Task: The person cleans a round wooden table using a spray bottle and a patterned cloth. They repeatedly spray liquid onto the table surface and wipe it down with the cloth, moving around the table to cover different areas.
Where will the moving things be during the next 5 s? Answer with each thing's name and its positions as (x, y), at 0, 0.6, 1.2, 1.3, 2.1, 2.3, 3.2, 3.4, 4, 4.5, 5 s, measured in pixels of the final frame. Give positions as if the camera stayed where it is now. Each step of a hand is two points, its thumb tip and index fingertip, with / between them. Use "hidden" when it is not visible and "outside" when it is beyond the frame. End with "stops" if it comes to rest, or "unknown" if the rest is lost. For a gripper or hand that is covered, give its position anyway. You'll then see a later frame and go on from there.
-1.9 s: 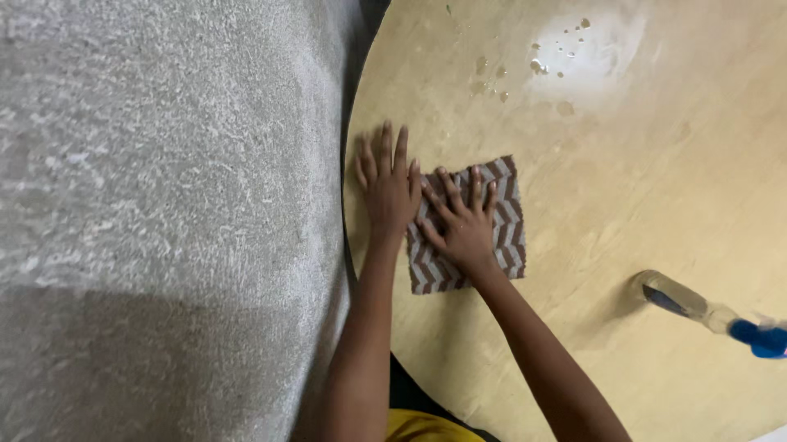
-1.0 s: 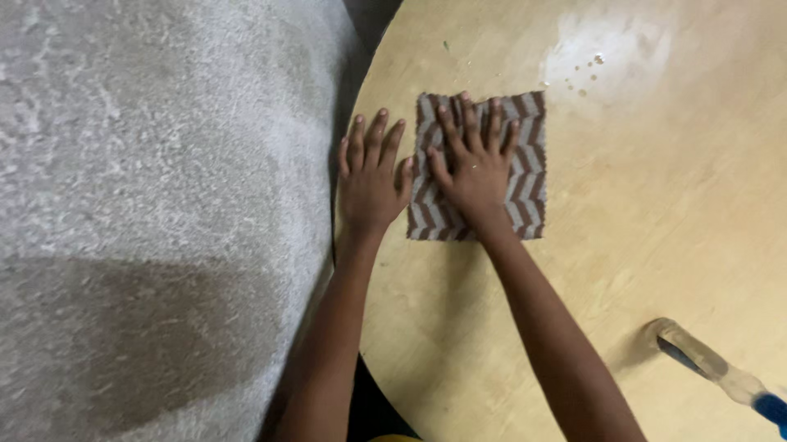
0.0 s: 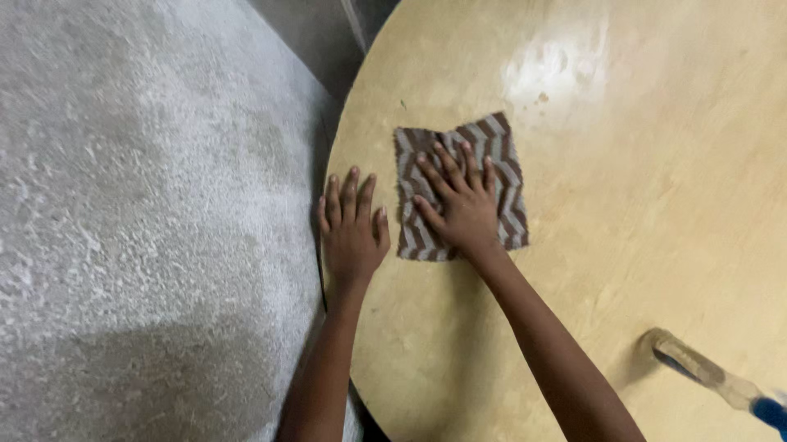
brown and grey zigzag cloth: (460, 190) (462, 165) (490, 130) (492, 129) (514, 68) (500, 34) (528, 16) (559, 14) (507, 96) (499, 107) (495, 136)
left hand: (380, 210)/(369, 175) (377, 209)/(365, 175) (402, 145)/(382, 119) (422, 101)/(405, 62) (421, 88)/(405, 46) (418, 88)/(404, 47) (424, 92)/(407, 49) (424, 87)/(408, 45) (448, 119)/(437, 76) (434, 164)/(425, 118) (400, 130)/(389, 93)
right hand: (417, 196)/(421, 154) (427, 173)/(432, 131) (454, 128)/(466, 86) (453, 126)/(464, 84) (472, 64)/(485, 18) (452, 34)/outside (482, 18)/outside (511, 13)/outside (490, 112)/(503, 69) (501, 124)/(510, 81) (450, 141)/(462, 98)

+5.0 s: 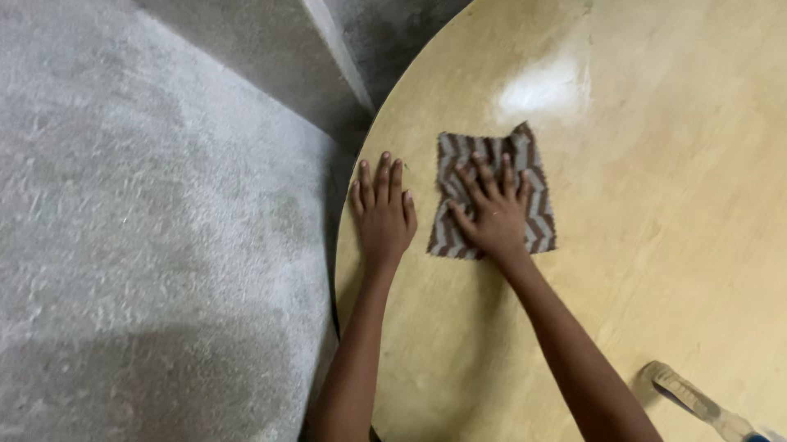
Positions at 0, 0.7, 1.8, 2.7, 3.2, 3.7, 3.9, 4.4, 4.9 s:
brown and grey zigzag cloth: (493, 194) (474, 228) (450, 316) (466, 363) (474, 414) outside outside outside outside
left hand: (406, 193)/(395, 160) (407, 243)/(389, 212) (439, 390)/(420, 365) outside/(423, 419) outside outside outside outside/(476, 428) outside
right hand: (452, 199)/(462, 160) (434, 235)/(439, 199) (477, 355)/(483, 324) (512, 428)/(513, 400) outside outside outside outside/(490, 436) outside

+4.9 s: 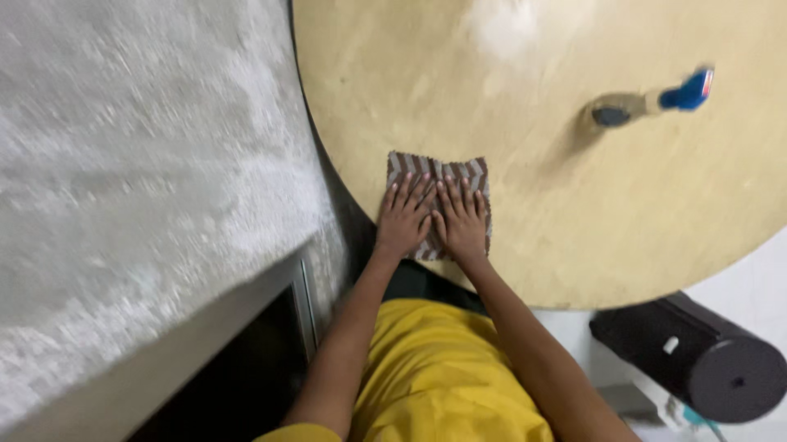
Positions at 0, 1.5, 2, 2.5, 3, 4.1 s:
brown and grey zigzag cloth: (438, 206) (459, 226) (484, 212) (522, 248) stops
left hand: (430, 216)/(434, 184) (456, 231)/(455, 202) (478, 217)/(482, 188) (514, 252)/(526, 223) (479, 283)/(493, 250) (487, 271)/(469, 246)
right hand: (435, 212)/(442, 183) (462, 231)/(464, 204) (482, 214)/(490, 188) (525, 251)/(533, 226) (521, 292)/(537, 267) (577, 271)/(571, 266)

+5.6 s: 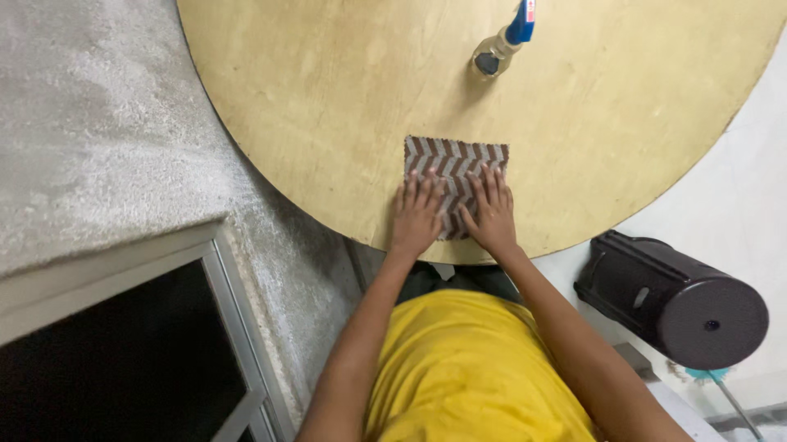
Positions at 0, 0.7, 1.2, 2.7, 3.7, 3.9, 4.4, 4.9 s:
brown and grey zigzag cloth: (456, 187) (478, 208) (463, 208) (508, 207) (482, 190) (483, 194) (477, 196) (469, 197)
clear spray bottle with blue nozzle: (502, 47) (502, 47) (502, 47) (502, 47) (502, 47) (508, 48) (518, 95) (523, 126)
left hand: (440, 212)/(441, 178) (470, 210)/(472, 180) (461, 213)/(457, 184) (446, 188)/(443, 158) (465, 211)/(451, 181) (475, 205)/(456, 179) (506, 181)/(475, 150) (539, 161)/(504, 141)
right hand: (461, 207)/(471, 175) (476, 204)/(479, 177) (466, 207)/(465, 180) (479, 205)/(485, 180) (504, 109)/(554, 61) (500, 55)/outside (514, 87)/(513, 71) (493, 107)/(514, 111)

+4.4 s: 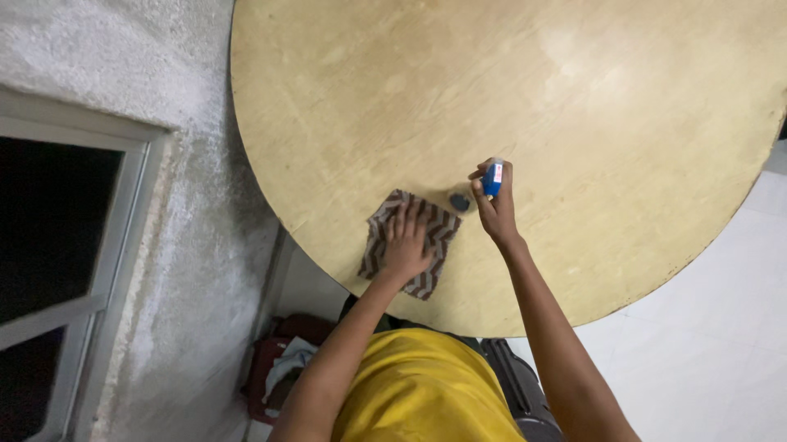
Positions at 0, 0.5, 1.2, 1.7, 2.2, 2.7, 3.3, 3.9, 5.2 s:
brown and grey zigzag cloth: (409, 243) (403, 239) (406, 240) (412, 237) (409, 243) (409, 243) (409, 243) (409, 243) (422, 232)
clear spray bottle with blue nozzle: (477, 188) (468, 213) (518, 187) (557, 159) (613, 114) (686, 43) outside outside hidden
left hand: (433, 246)/(425, 207) (467, 248)/(451, 215) (451, 243)/(440, 206) (464, 238)/(471, 202) (521, 176)/(531, 133) (536, 126)/(535, 90) (535, 127)/(535, 92) (535, 131)/(535, 95) (374, 262)/(392, 239)
right hand: (474, 180)/(481, 168) (453, 184)/(466, 197) (517, 153)/(523, 164) (562, 120)/(567, 135) (623, 72)/(622, 99) outside/(696, 28) outside (674, 33)/(676, 26) (420, 294)/(436, 266)

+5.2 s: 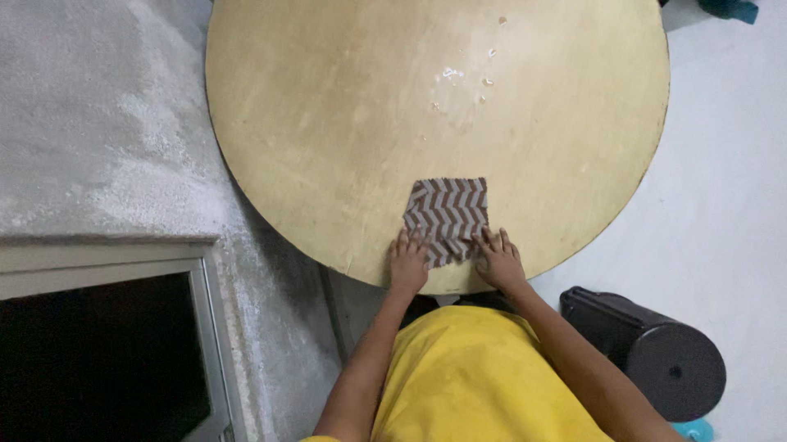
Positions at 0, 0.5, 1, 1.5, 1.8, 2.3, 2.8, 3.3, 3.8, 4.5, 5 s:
brown and grey zigzag cloth: (446, 221) (442, 223) (442, 223) (443, 230) (448, 230) (442, 227) (439, 228) (436, 229) (442, 230) (443, 212) (442, 200)
left hand: (425, 264)/(427, 235) (409, 266)/(415, 241) (416, 292)/(416, 265) (432, 280)/(426, 255) (433, 243)/(430, 217) (424, 241)/(422, 213) (429, 221)/(432, 196) (429, 222)/(433, 198) (401, 167)/(403, 140) stops
right hand: (478, 266)/(475, 235) (480, 285)/(473, 256) (485, 279)/(476, 260) (482, 287)/(472, 269) (470, 276)/(466, 254) (447, 253)/(456, 226) (433, 221)/(440, 200) (435, 225)/(440, 205) (408, 220)/(419, 197) (416, 199)/(426, 178) (415, 189)/(425, 167)

